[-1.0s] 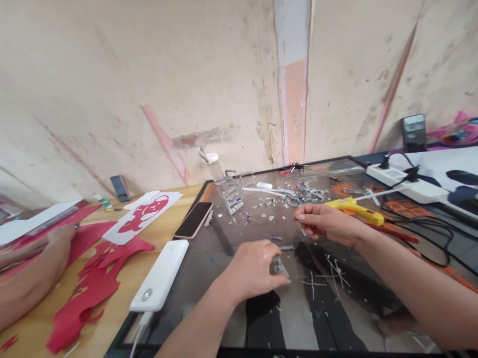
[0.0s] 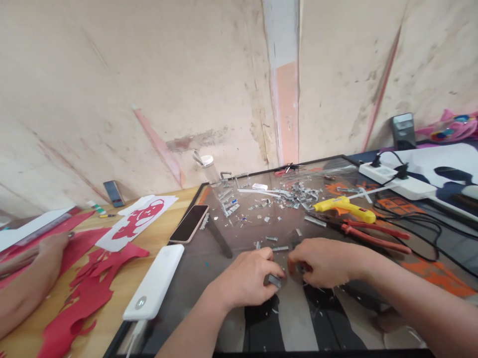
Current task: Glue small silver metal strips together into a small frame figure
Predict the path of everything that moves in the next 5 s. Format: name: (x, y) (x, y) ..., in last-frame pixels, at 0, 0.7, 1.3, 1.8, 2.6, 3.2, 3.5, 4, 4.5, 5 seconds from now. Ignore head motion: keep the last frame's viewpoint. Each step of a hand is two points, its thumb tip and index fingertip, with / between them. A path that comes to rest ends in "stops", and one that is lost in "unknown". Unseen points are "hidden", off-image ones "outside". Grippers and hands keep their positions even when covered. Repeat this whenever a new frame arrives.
small panel of silver metal strips: (275, 280) (280, 273) (283, 270) stops
short silver metal strip: hidden hidden hidden hidden hidden hidden hidden hidden (301, 273) (293, 267)
left hand: (274, 286)/(287, 282) (280, 287)/(285, 270) (281, 276)/(279, 272) (286, 278)/(282, 270) stops
right hand: (311, 274)/(295, 278) (307, 269)/(300, 267) (303, 267)/(296, 268) (303, 266)/(295, 269) (300, 263)/(293, 266) (314, 272)/(309, 279) (306, 322)/(303, 316) (304, 271)/(304, 272) (311, 271)/(307, 275) (303, 269)/(304, 274)

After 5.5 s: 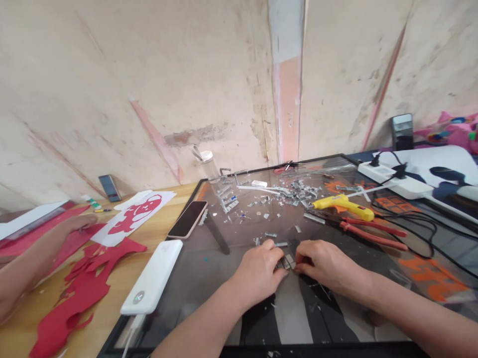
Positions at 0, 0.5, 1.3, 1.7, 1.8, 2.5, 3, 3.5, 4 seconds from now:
left hand: (285, 270)/(282, 266) (284, 269)/(282, 267) (285, 270)/(281, 264) (284, 270)/(281, 264) (285, 271)/(282, 265) (286, 271)/(283, 259) (287, 267)/(288, 258) (290, 260)/(294, 257) (291, 258)/(295, 254)
right hand: (301, 264)/(301, 269) (300, 264)/(300, 270) (303, 267)/(289, 261) (303, 266)/(294, 261) (302, 266)/(292, 260) (303, 264)/(294, 261) (308, 260)/(291, 252) (301, 257)/(290, 252) (298, 256)/(296, 261)

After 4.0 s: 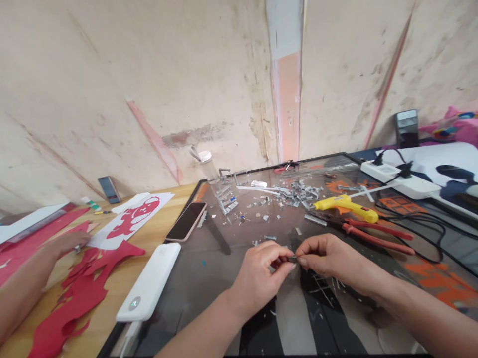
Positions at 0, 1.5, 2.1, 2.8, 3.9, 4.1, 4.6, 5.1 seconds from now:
left hand: (291, 263)/(296, 260) (289, 264)/(297, 261) (296, 261)/(294, 259) (294, 254)/(296, 267) (299, 261)/(292, 259) (301, 263)/(292, 259) (296, 256)/(289, 257) (298, 261)/(291, 258)
right hand: (299, 261)/(297, 266) (298, 263)/(299, 267) (300, 258)/(288, 260) (294, 254)/(290, 260) (295, 259)/(290, 267) (297, 260)/(293, 270) (295, 257)/(289, 264) (300, 260)/(293, 268)

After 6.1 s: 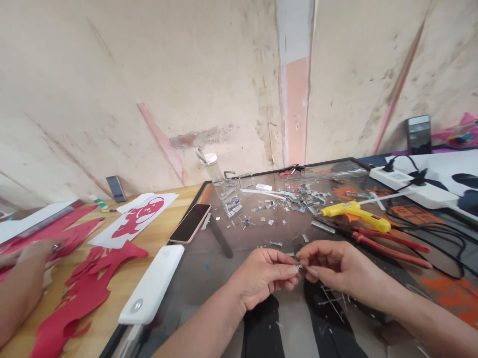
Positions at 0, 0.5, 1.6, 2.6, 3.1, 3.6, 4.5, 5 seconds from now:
short silver metal strip: (300, 266) (300, 270) (300, 271) (300, 265) (300, 269) (303, 273) (304, 276) (305, 280)
left hand: (304, 270)/(298, 268) (307, 273)/(298, 269) (306, 271)/(301, 271) (305, 266)/(298, 266) (309, 276)/(299, 272) (308, 276)/(301, 275) (309, 280)/(303, 280) (304, 278)/(303, 281)
right hand: (305, 271)/(300, 268) (310, 269)/(300, 275) (310, 274)/(303, 278) (309, 266)/(300, 271) (310, 271)/(299, 277) (314, 277)/(306, 285) (313, 282)/(304, 287) (312, 277)/(304, 285)

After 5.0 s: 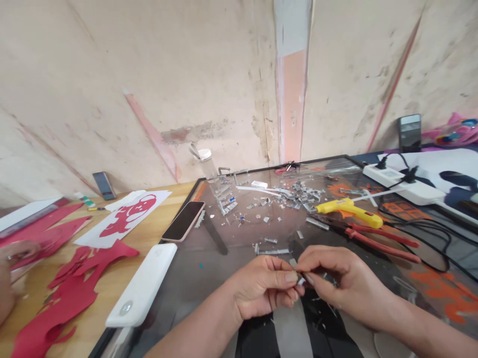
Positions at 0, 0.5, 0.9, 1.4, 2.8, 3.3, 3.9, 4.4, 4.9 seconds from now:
short silver metal strip: (300, 278) (292, 262) (288, 256) (293, 268) (297, 269) (298, 273) stops
left hand: (299, 276)/(298, 280) (292, 259)/(292, 264) (289, 257)/(285, 256) (296, 272)/(301, 263) (289, 282)/(304, 270) (290, 283)/(302, 273) (291, 275)/(300, 274) stops
right hand: (307, 275)/(299, 284) (303, 260)/(303, 268) (316, 240)/(310, 242) (303, 267)/(299, 271) (306, 268)/(307, 276) (308, 272)/(307, 276) (307, 273)/(308, 279) (306, 273)/(307, 282) (305, 275)/(307, 284)

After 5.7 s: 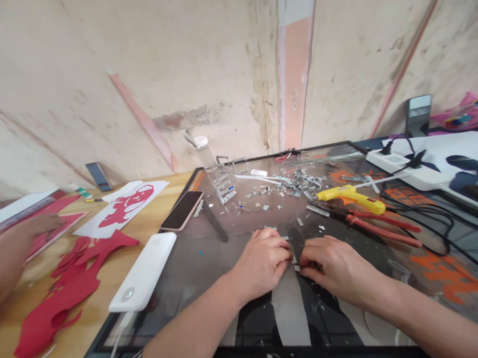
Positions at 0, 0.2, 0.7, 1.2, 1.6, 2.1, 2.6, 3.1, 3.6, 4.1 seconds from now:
short silver metal strip: (297, 267) (297, 268) (295, 269) (295, 267) (294, 264) (294, 264) (293, 258) (293, 257) (295, 258) hidden
right hand: (306, 266)/(307, 272) (306, 269)/(307, 270) (301, 270)/(308, 275) (305, 264)/(306, 271) (305, 263)/(305, 270) (303, 265)/(305, 268) (307, 259)/(306, 267) (307, 257)/(305, 262) (310, 251)/(301, 257) (310, 251)/(303, 257)

